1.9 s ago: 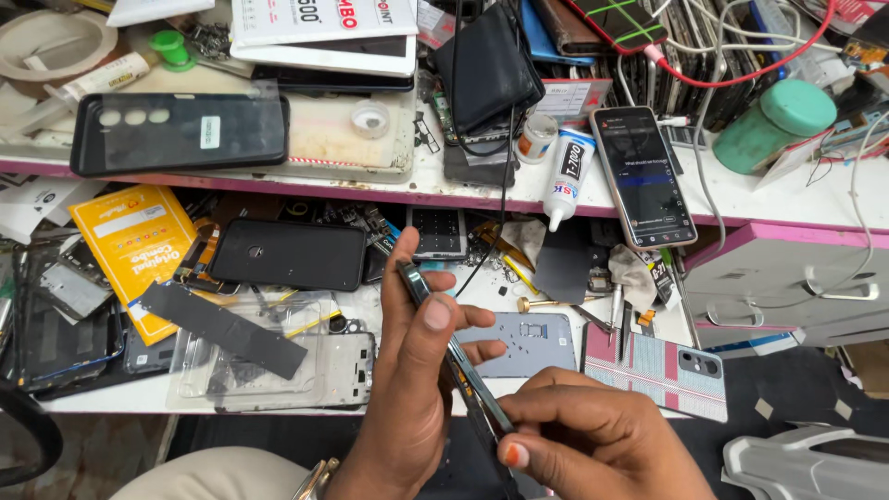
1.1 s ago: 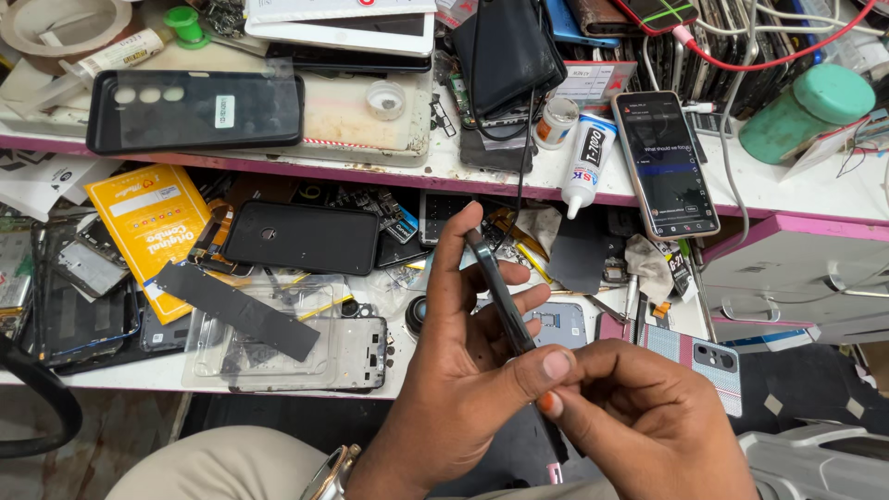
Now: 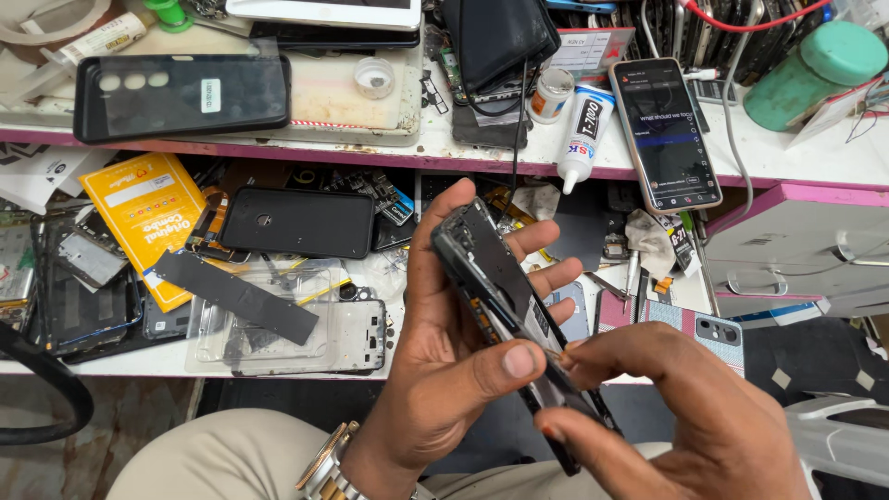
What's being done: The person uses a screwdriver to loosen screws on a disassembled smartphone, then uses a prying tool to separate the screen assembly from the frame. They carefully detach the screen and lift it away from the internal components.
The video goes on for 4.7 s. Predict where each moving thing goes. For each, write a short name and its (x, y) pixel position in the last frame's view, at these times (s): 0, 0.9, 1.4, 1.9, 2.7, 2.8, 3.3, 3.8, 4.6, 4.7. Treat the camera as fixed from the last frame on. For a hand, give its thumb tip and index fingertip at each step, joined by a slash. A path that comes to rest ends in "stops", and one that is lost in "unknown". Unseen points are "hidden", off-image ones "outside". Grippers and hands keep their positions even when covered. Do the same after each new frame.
black smartphone with exposed battery: (508, 322) (554, 357) (558, 337) (564, 345) (584, 400) (584, 398) (589, 406) (565, 360) (534, 399) (535, 399)
hollow phone frame: (535, 340) (586, 370) (593, 314) (611, 321) hidden hidden hidden (594, 381) (549, 411) (549, 412)
black motherboard cover: (481, 250) hidden hidden hidden hidden hidden hidden hidden (599, 332) (600, 333)
left hand: (539, 341)/(459, 185) (597, 388)/(567, 241) (580, 386)/(539, 223) (577, 399)/(555, 233) (566, 450)/(605, 287) (564, 447)/(608, 290) (564, 450)/(618, 323) (601, 401)/(597, 278) (564, 349)/(625, 324) (565, 349)/(621, 333)
right hand: (554, 428)/(588, 358) (630, 336)/(640, 297) (639, 341)/(620, 287) (654, 350)/(673, 265) (636, 341)/(627, 286) (633, 341)/(625, 284) (632, 344)/(623, 295) (649, 313)/(631, 280) (615, 359)/(640, 324) (615, 359)/(640, 328)

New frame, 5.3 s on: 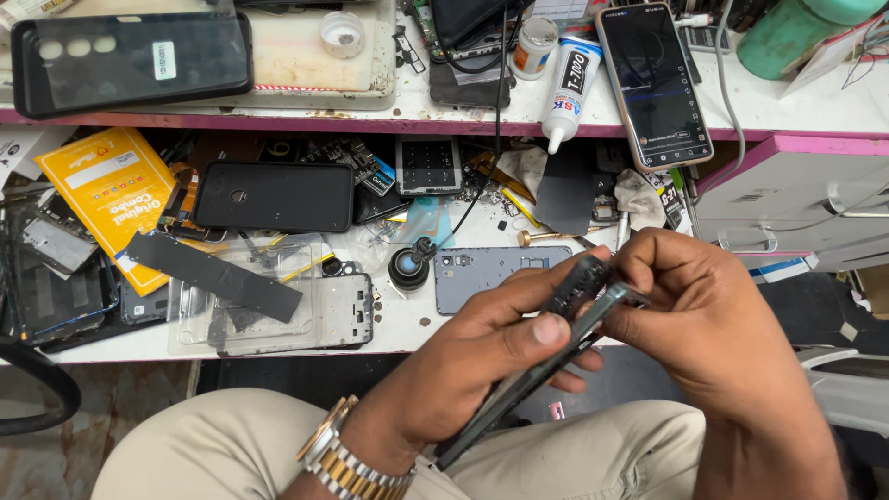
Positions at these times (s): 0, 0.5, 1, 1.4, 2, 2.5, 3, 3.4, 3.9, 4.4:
black smartphone with exposed battery: (525, 358) (496, 331) (450, 287) (465, 294) (509, 325) (507, 321) (488, 307) (500, 317) (505, 324) (516, 328)
hollow phone frame: (542, 375) (516, 331) (476, 282) (499, 278) (559, 331) (551, 326) (519, 303) (532, 321) (539, 331) (543, 347)
black motherboard cover: (581, 287) (515, 241) (441, 202) (458, 210) (529, 235) (581, 208) hidden hidden hidden hidden
left hand: (553, 318)/(596, 270) (472, 254)/(534, 223) (383, 222)/(467, 195) (402, 221)/(492, 204) (481, 241)/(562, 234) (470, 243)/(559, 249) (438, 230)/(533, 223) (469, 238)/(553, 236) (484, 252)/(547, 246) (487, 258)/(556, 261)
right hand: (601, 313)/(640, 294) (576, 284)/(584, 260) (522, 345)/(533, 343) (590, 313)/(562, 308) (559, 274)/(568, 250) (645, 233)/(654, 232) (583, 262)/(583, 240) (550, 284)/(547, 266) (546, 297)/(548, 269) (540, 309)/(539, 274)

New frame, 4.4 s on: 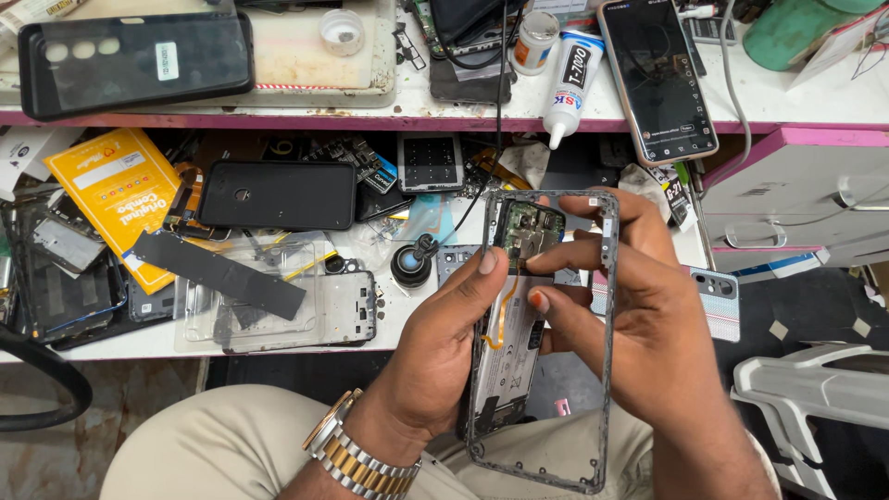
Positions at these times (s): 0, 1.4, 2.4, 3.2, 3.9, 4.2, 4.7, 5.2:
black smartphone with exposed battery: (514, 319) (508, 328) (424, 281) (472, 292) (514, 314) (513, 313) (502, 299) (504, 287)
hollow phone frame: (542, 339) (570, 333) (625, 252) (452, 270) stops
left hand: (484, 250)/(553, 253) (507, 255)/(563, 239) (359, 209)/(415, 204) (415, 222)/(478, 160) (468, 268)/(538, 191) (466, 267)/(536, 191) (468, 295)/(512, 183) (466, 335)/(520, 182)
right hand: (538, 300)/(536, 266) (535, 295)/(535, 271) (647, 269)/(637, 256) (565, 282)/(563, 261) (553, 284)/(564, 255) (548, 293)/(560, 258) (527, 297)/(528, 255) (537, 293)/(541, 268)

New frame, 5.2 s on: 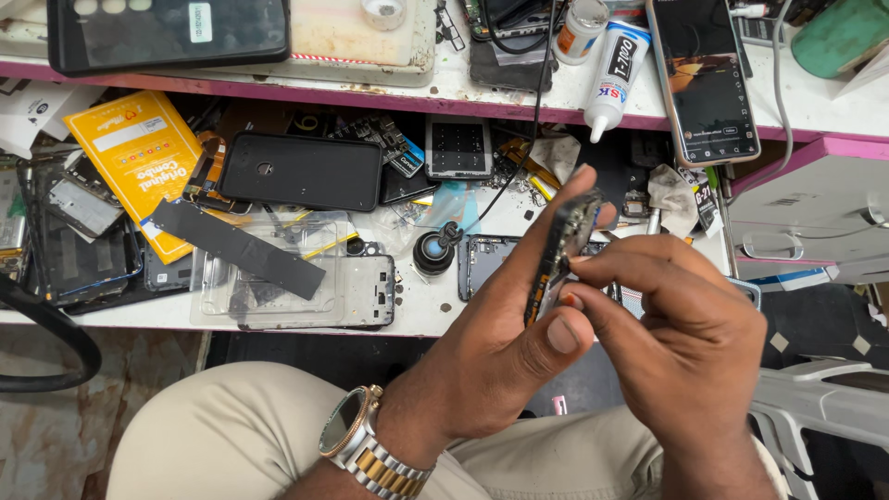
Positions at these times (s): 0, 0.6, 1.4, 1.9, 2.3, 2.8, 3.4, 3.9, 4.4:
black smartphone with exposed battery: (553, 285) (571, 300) (602, 281) (584, 284) (578, 248) (565, 241) (532, 308) (538, 316) (530, 277)
left hand: (559, 334)/(577, 177) (547, 302)/(601, 195) (558, 337)/(635, 215) (548, 326)/(621, 205) (477, 274)/(590, 169) (482, 266)/(557, 161) (479, 291)/(521, 157) (443, 291)/(570, 162) (439, 326)/(565, 162)
right hand: (577, 293)/(584, 267) (584, 305)/(605, 285) (619, 297)/(639, 214) (605, 282)/(629, 223) (584, 281)/(636, 235) (579, 276)/(595, 265) (555, 297)/(566, 275) (572, 294)/(589, 272) (545, 302)/(562, 266)

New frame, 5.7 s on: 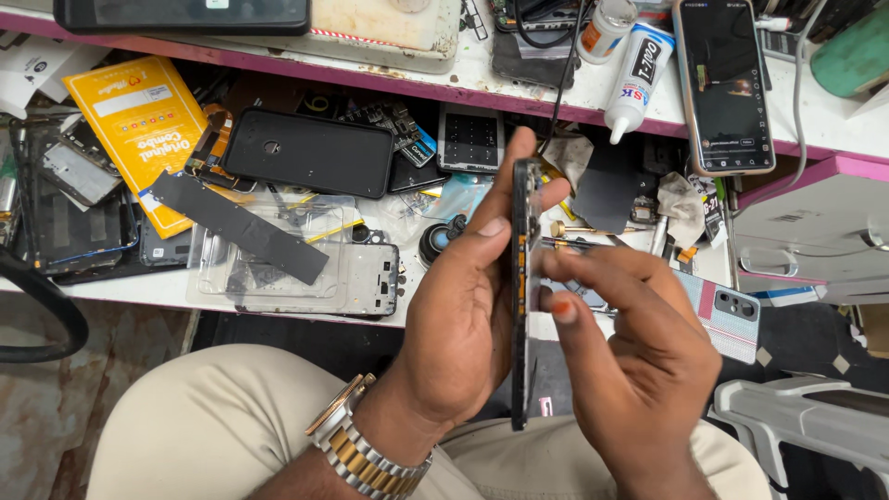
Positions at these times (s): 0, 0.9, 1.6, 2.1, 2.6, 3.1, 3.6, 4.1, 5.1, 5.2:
left hand: (489, 221)/(525, 146) (553, 252)/(541, 156) (542, 246)/(532, 164) (543, 248)/(532, 172) (545, 246)/(532, 172) (542, 246)/(532, 175) stops
right hand: (548, 296)/(566, 247) (601, 316)/(594, 284) (593, 313)/(584, 288) (587, 309)/(581, 287) stops

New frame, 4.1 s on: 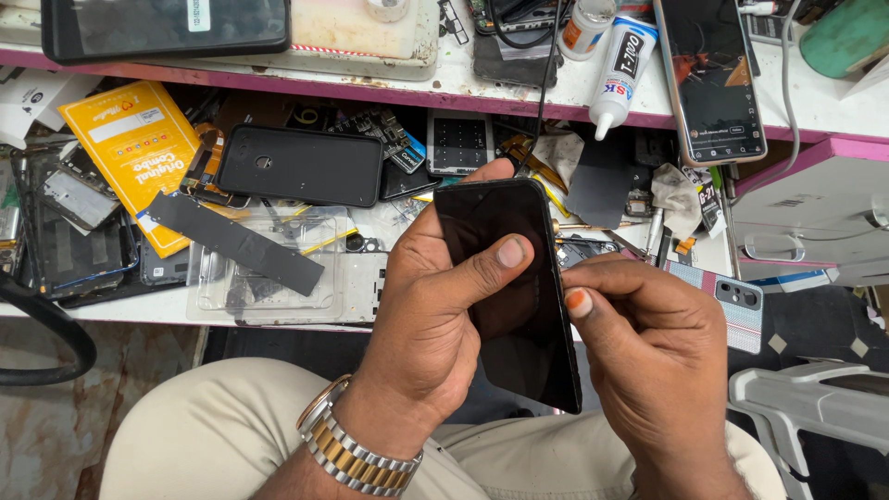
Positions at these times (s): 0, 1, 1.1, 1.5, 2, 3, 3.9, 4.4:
black smartphone with exposed battery: (513, 294) (513, 294) (513, 295) (512, 294) (512, 294) (514, 267) (530, 263) (540, 264)
left hand: (520, 243)/(510, 172) (521, 241)/(510, 176) (521, 244)/(510, 179) (521, 242)/(510, 177) (519, 240)/(511, 178) (493, 209)/(513, 188) (503, 287)/(514, 179) (505, 263)/(523, 178)
right hand: (574, 299)/(567, 278) (574, 297)/(566, 279) (574, 299)/(566, 280) (574, 297)/(566, 278) (575, 297)/(567, 278) (546, 283)/(536, 266) (557, 303)/(537, 240) (568, 287)/(545, 237)

